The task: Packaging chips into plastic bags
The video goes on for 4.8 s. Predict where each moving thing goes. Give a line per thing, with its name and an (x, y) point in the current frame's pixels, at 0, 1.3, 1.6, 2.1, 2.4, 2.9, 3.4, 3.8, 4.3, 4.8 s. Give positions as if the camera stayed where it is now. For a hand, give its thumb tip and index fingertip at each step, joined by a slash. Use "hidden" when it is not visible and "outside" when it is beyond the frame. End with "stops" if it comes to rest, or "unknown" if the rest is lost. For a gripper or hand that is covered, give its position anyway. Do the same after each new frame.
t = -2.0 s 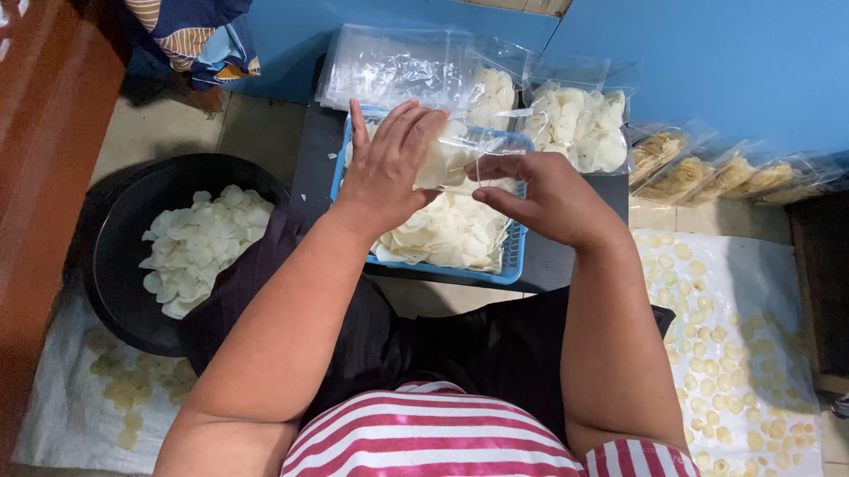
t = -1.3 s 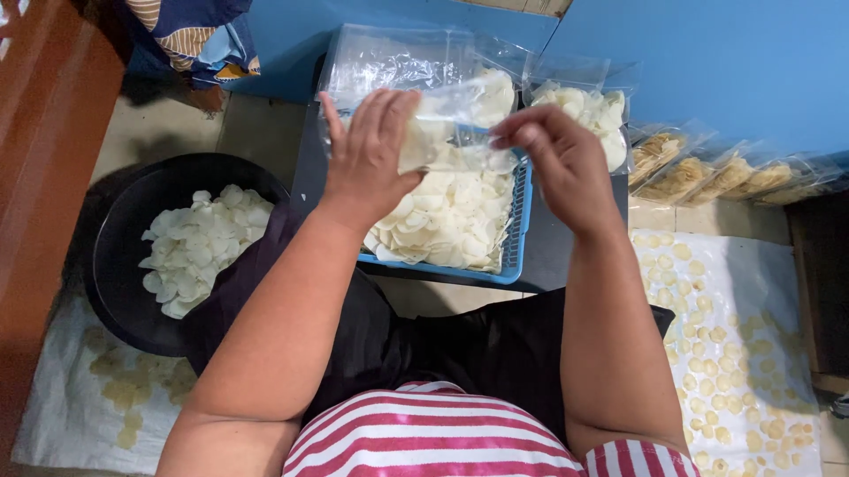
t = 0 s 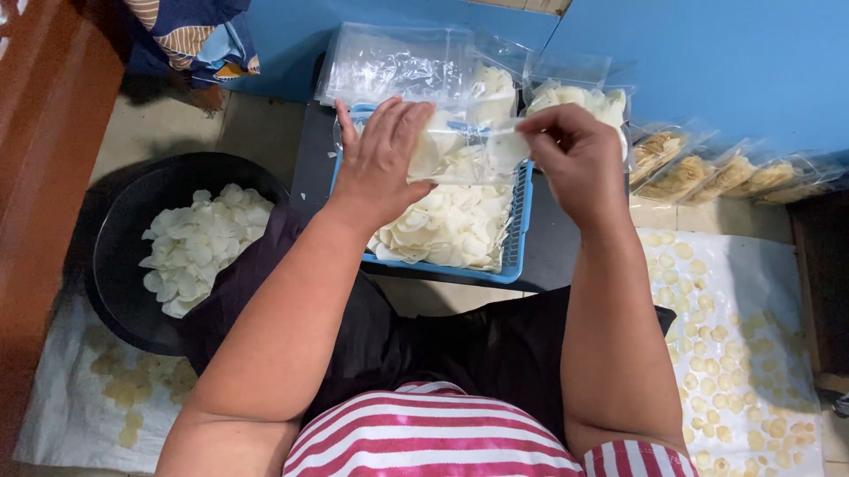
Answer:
clear plastic bag of chips: (435, 146) (445, 164) (447, 163) (445, 164) (447, 160) (448, 165) (418, 104) (380, 115) (373, 118) (395, 104)
pale round chip: (508, 148) (476, 167) (461, 167) hidden hidden hidden hidden hidden hidden hidden
left hand: (425, 187)/(427, 105) (436, 199)/(452, 123) (432, 199)/(453, 124) (439, 202)/(451, 121) (451, 203)/(453, 117) (439, 200)/(460, 129) (428, 168)/(397, 79) (389, 127)/(381, 97) (378, 124)/(384, 93) (413, 152)/(377, 83)
right hand: (535, 135)/(527, 129) (516, 180)/(498, 165) (513, 194)/(484, 180) (538, 204)/(488, 176) (540, 211)/(496, 175) (490, 231)/(458, 194) (561, 122)/(540, 87) (463, 215)/(451, 185) (455, 219)/(446, 197) (476, 188)/(479, 189)

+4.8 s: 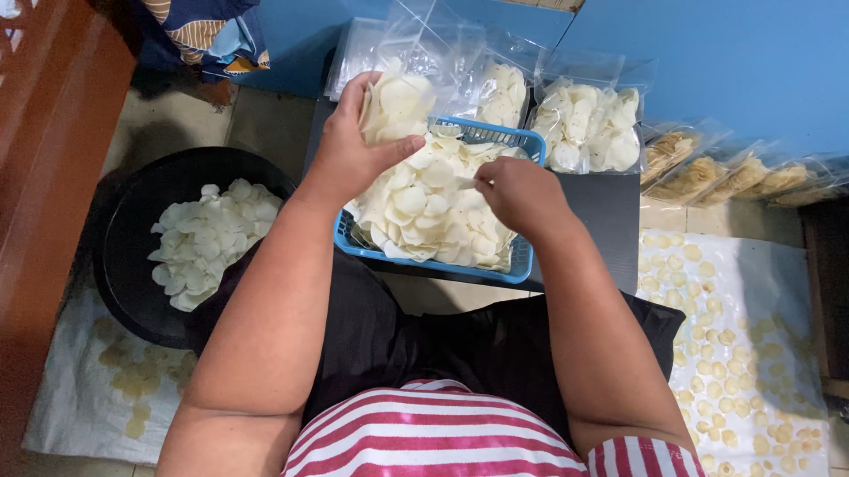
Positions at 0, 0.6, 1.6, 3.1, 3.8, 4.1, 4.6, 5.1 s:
clear plastic bag of chips: (401, 99) (419, 123) (442, 149) (415, 111) (427, 122) (443, 141) stops
pale round chip: (468, 183) (540, 123) (479, 157) hidden hidden hidden hidden hidden
pale round chip: hidden hidden hidden hidden (541, 131) (531, 143) (487, 164) (474, 161)
left hand: (419, 147)/(384, 78) (429, 170)/(405, 92) (443, 192)/(445, 112) (422, 154)/(400, 81) (432, 169)/(418, 91) (439, 181)/(440, 107) (442, 187)/(451, 114) (437, 182)/(444, 107)
right hand: (482, 184)/(485, 186) (558, 135)/(559, 132) (536, 149)/(506, 147) (487, 208)/(490, 190) (557, 129)/(558, 126) (548, 132)/(544, 129) (524, 155)/(513, 158) (509, 200)/(500, 166)

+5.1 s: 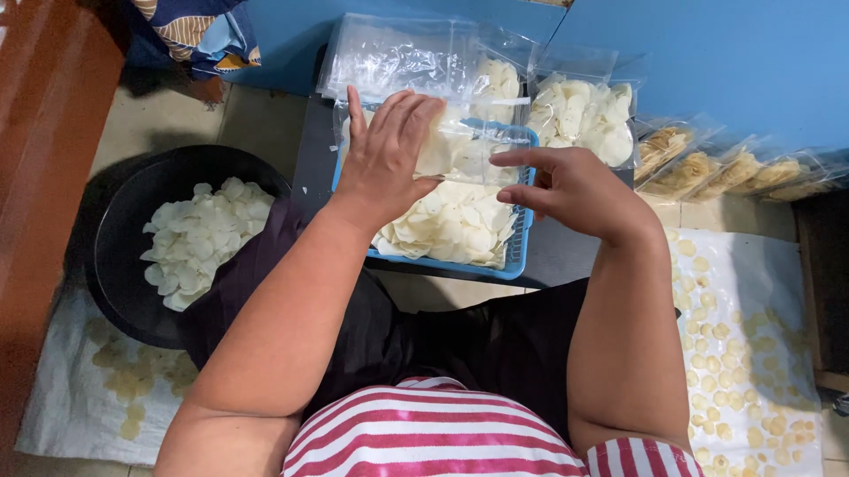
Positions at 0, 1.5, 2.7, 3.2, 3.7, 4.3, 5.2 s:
clear plastic bag of chips: (440, 143) (414, 111) (444, 143) (447, 146) (445, 146) (447, 147) (416, 110)
pale round chip: hidden hidden (504, 137) (489, 151) (482, 150) (468, 147) hidden
left hand: (433, 181)/(439, 106) (425, 156)/(402, 78) (446, 183)/(449, 106) (444, 185)/(469, 114) (441, 182)/(470, 115) (442, 183)/(458, 96) (422, 147)/(422, 72)
right hand: (505, 199)/(495, 165) (488, 178)/(484, 175) (529, 138)/(520, 140) (525, 145)/(517, 148) (520, 146)/(512, 146) (524, 156)/(496, 130) (537, 139)/(527, 131)

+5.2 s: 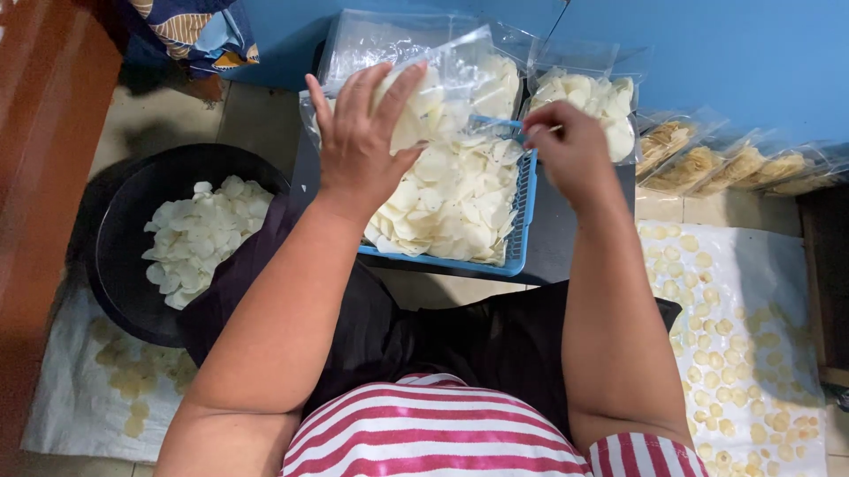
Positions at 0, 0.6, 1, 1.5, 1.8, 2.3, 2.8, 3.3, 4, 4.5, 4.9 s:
clear plastic bag of chips: (414, 106) (412, 104) (419, 117) (438, 139) (443, 145) (442, 147) (445, 150) (433, 131) (433, 134) (442, 141) (442, 142)
pale round chip: hidden hidden (527, 130) (497, 158) (478, 164) (475, 165) (472, 165) hidden hidden hidden hidden
left hand: (420, 144)/(419, 68) (426, 151)/(412, 65) (425, 162)/(423, 76) (434, 180)/(454, 101) (442, 188)/(466, 110) (441, 187)/(466, 106) (441, 190)/(469, 111) (432, 170)/(442, 88) (428, 175)/(441, 92) (434, 182)/(459, 100) (437, 183)/(462, 100)
right hand: (536, 134)/(526, 126) (465, 183)/(467, 184) (536, 124)/(529, 120) (516, 148)/(518, 142) (500, 164)/(498, 157) (504, 152)/(511, 149) (495, 159)/(487, 151) (539, 121)/(526, 108) (528, 143)/(513, 122) (521, 136)/(515, 124) (524, 136)/(528, 131)

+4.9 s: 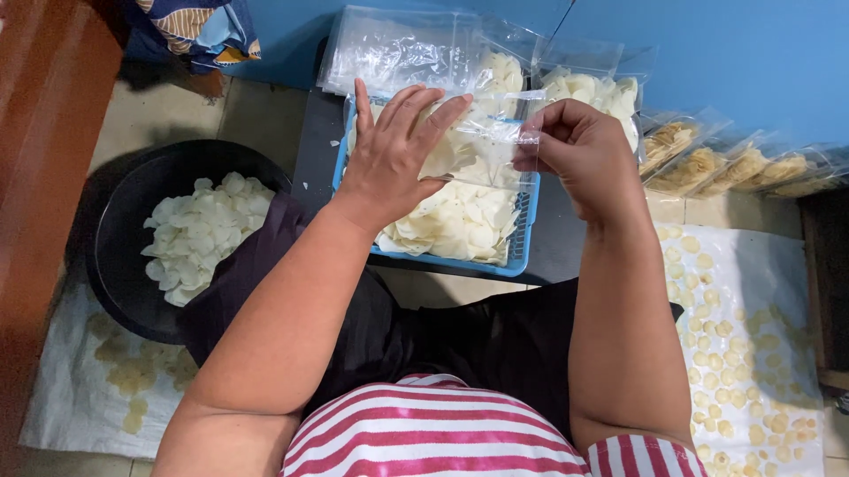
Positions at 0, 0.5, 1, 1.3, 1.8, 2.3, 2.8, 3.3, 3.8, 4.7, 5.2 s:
clear plastic bag of chips: (444, 140) (451, 143) (445, 138) (431, 115) (415, 97) (417, 102) (420, 100) (416, 99) (415, 100) (421, 110) (445, 134)
pale round chip: hidden hidden hidden hidden hidden (463, 152) (516, 142) (486, 173) hidden hidden hidden
pale round chip: hidden hidden hidden hidden hidden hidden hidden hidden hidden (479, 156) (520, 150)
left hand: (439, 182)/(465, 99) (446, 187)/(471, 107) (446, 180)/(460, 97) (436, 159)/(434, 76) (426, 147)/(407, 60) (428, 156)/(413, 65) (427, 154)/(415, 66) (425, 151)/(408, 61) (423, 152)/(408, 64) (427, 160)/(416, 68) (441, 174)/(453, 93)
right hand: (527, 136)/(531, 131) (509, 155)/(506, 141) (532, 127)/(494, 141) (573, 92)/(553, 101) (453, 188)/(431, 155) (471, 163)/(466, 159) (533, 134)/(533, 122) (498, 163)/(496, 161) (499, 174)/(491, 164) (495, 166)/(491, 157) (537, 138)/(535, 131)

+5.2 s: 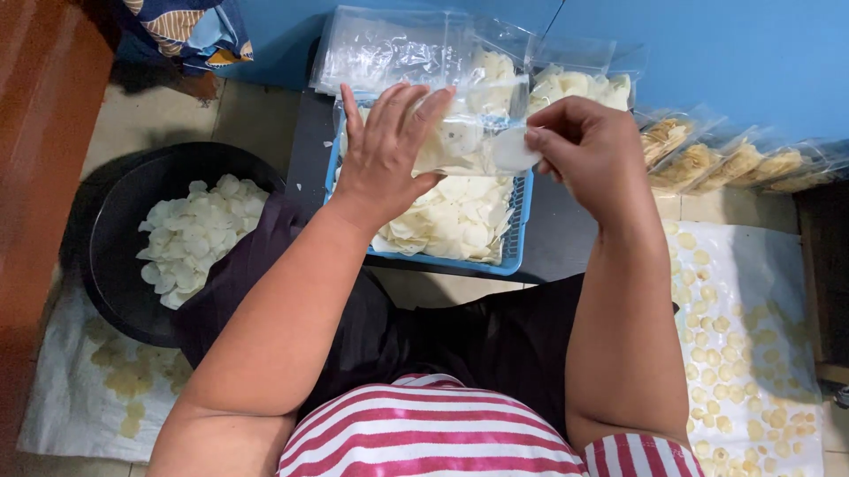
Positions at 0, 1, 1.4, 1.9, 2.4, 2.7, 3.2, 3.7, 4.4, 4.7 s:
clear plastic bag of chips: (440, 133) (445, 144) (442, 133) (414, 103) (418, 101) (423, 112) (446, 139) (448, 143) (448, 132) (451, 135)
pale round chip: (515, 148) (468, 157) (463, 146) hidden hidden hidden hidden hidden hidden hidden
pale round chip: hidden hidden hidden hidden hidden (555, 97) (512, 132) (475, 153) (462, 140) hidden
left hand: (437, 173)/(447, 92) (440, 183)/(460, 100) (436, 173)/(450, 94) (421, 150)/(404, 64) (425, 153)/(408, 64) (431, 163)/(421, 72) (442, 177)/(454, 96) (450, 185)/(462, 100) (450, 180)/(449, 93) (456, 190)/(458, 95)
right hand: (532, 136)/(530, 129) (532, 164)/(498, 160) (540, 135)/(518, 123) (475, 194)/(455, 173) (486, 158)/(482, 161) (570, 102)/(558, 105) (535, 128)/(538, 118) (518, 144)/(502, 136) (492, 160)/(486, 131) (489, 167)/(485, 136)

